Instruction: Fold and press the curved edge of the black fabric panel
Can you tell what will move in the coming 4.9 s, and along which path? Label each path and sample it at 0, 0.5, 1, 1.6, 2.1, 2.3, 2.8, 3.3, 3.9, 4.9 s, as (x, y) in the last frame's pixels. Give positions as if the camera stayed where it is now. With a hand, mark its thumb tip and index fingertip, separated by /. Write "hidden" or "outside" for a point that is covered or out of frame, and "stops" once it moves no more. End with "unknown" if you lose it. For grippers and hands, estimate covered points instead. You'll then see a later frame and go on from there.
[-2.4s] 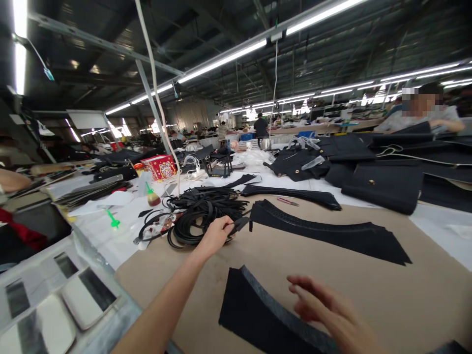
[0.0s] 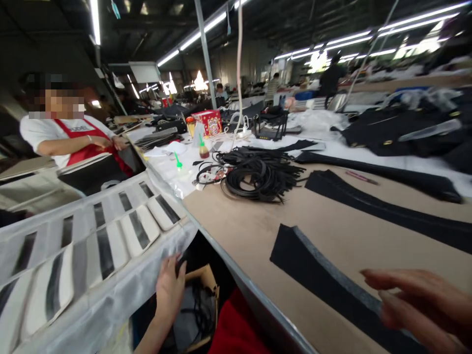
thin black reinforcing strip: hidden hidden (295, 166) (427, 215) hidden hidden hidden outside outside outside
thin black looped strip: hidden hidden hidden (327, 213) (365, 258) (346, 253) hidden hidden hidden hidden
left hand: (184, 262)/(182, 254) (274, 198)/(279, 197) (287, 176)/(286, 178) (306, 210)/(309, 209) (350, 236)/(374, 237) (350, 227)/(355, 235) (281, 144)/(276, 145) outside outside (458, 333)/(433, 332)

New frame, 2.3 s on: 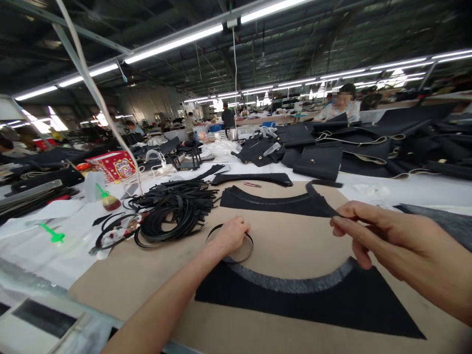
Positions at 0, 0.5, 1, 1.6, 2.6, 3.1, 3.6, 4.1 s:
thin black reinforcing strip: (336, 213) (367, 240) (311, 276) (304, 278) (303, 286) (299, 292) (295, 288) (294, 288)
left hand: (244, 231)/(248, 235) (180, 183)/(177, 185) (303, 276)/(313, 284) (285, 277)/(288, 281) (280, 279)/(275, 287) (277, 285)/(277, 289) stops
right hand: (339, 223)/(343, 236) (377, 244)/(373, 254) (324, 279)/(324, 292) (333, 284)/(327, 290) (338, 288)/(343, 297) (326, 289)/(334, 300) (317, 282)/(326, 293) (317, 282)/(325, 293)

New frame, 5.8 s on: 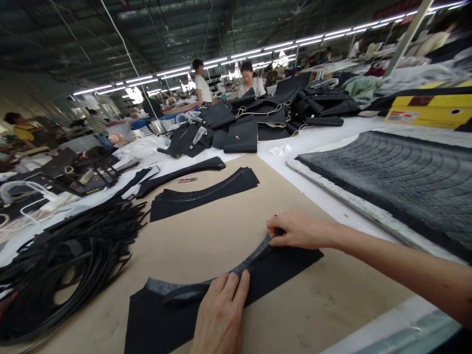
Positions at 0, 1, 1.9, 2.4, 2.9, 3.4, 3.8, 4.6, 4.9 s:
thin black reinforcing strip: (249, 267) (248, 270) (248, 272) (243, 273) (230, 285) stops
left hand: (228, 303)/(247, 272) (232, 294)/(251, 268) (238, 290)/(252, 269) (242, 307)/(241, 277) (184, 292)/(188, 283) (183, 296)/(182, 299) (184, 294)/(183, 296) (156, 292)/(158, 288) (156, 290)/(158, 285)
right hand: (272, 240)/(277, 240) (279, 231)/(279, 226) (278, 223)/(277, 218) (262, 235)/(263, 238) (240, 287)/(226, 294) (248, 283)/(222, 291) (246, 287)/(222, 295) (211, 318)/(190, 305) (209, 316)/(187, 304)

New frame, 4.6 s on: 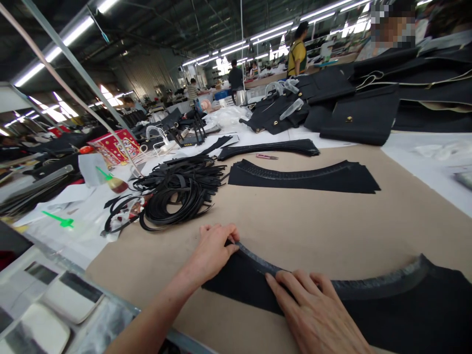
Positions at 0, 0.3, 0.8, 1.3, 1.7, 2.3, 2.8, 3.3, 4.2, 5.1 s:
curved black fabric panel: (321, 310) (321, 310) (321, 310) (321, 310) (321, 310) (298, 294) (297, 294) (294, 294) (297, 297) (280, 295)
thin black reinforcing strip: (324, 293) (321, 293) (316, 290) (302, 285) (302, 285) hidden hidden hidden hidden hidden
left hand: (235, 246)/(238, 244) (235, 245)/(237, 242) (235, 246)/(234, 235) (221, 243)/(231, 241) (217, 249)/(232, 245) (219, 239)/(232, 235) (225, 240)/(229, 242) (218, 238)/(228, 246) (214, 239)/(229, 241) (210, 253)/(211, 233)
right hand: (289, 307)/(270, 280) (289, 304)/(268, 278) (272, 290)/(250, 264) (255, 280)/(239, 257) (253, 277)/(238, 257) (238, 251)/(237, 242) (239, 251)/(232, 247) (245, 259)/(231, 253) (241, 254)/(233, 252) (225, 243)/(222, 246)

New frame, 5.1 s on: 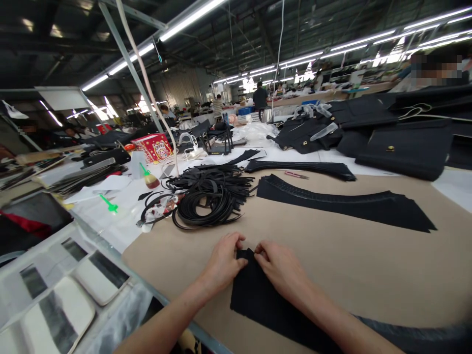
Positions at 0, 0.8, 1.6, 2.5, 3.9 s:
curved black fabric panel: (313, 326) (296, 328) (302, 335) (304, 335) (385, 346)
left hand: (242, 262)/(245, 242) (243, 268)/(243, 267) (245, 272)/(250, 278) (246, 271)/(248, 275) unknown
right hand: (261, 255)/(256, 258) (255, 260)/(254, 262) (255, 266)/(253, 275) (255, 262)/(251, 267) (258, 274)/(256, 252)

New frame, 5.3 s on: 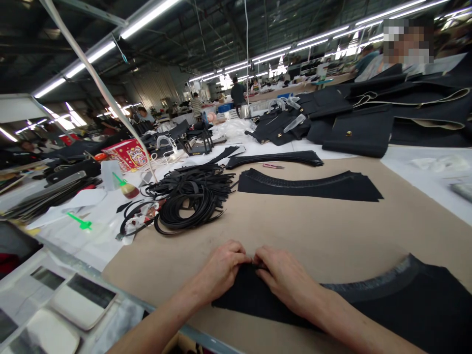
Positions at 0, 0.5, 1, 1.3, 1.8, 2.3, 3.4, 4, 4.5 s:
curved black fabric panel: (313, 307) (318, 308) (322, 309) (323, 310) (321, 310) (323, 313) (326, 322) (333, 328) (326, 334)
left hand: (240, 261)/(257, 268) (238, 269)/(259, 271) (240, 272)/(259, 271) (243, 275)/(263, 269) (252, 279)/(272, 274) (271, 286)/(289, 287) (282, 292)/(298, 296) (282, 323)/(304, 302) (285, 306)/(299, 296)
right hand: (265, 270)/(257, 271) (271, 276)/(264, 279) (282, 283)/(275, 289) (287, 284)/(279, 290) (288, 286)/(283, 288) (299, 290)/(297, 290) (315, 300)/(312, 302) (316, 305)/(323, 318) (322, 311)/(321, 315)

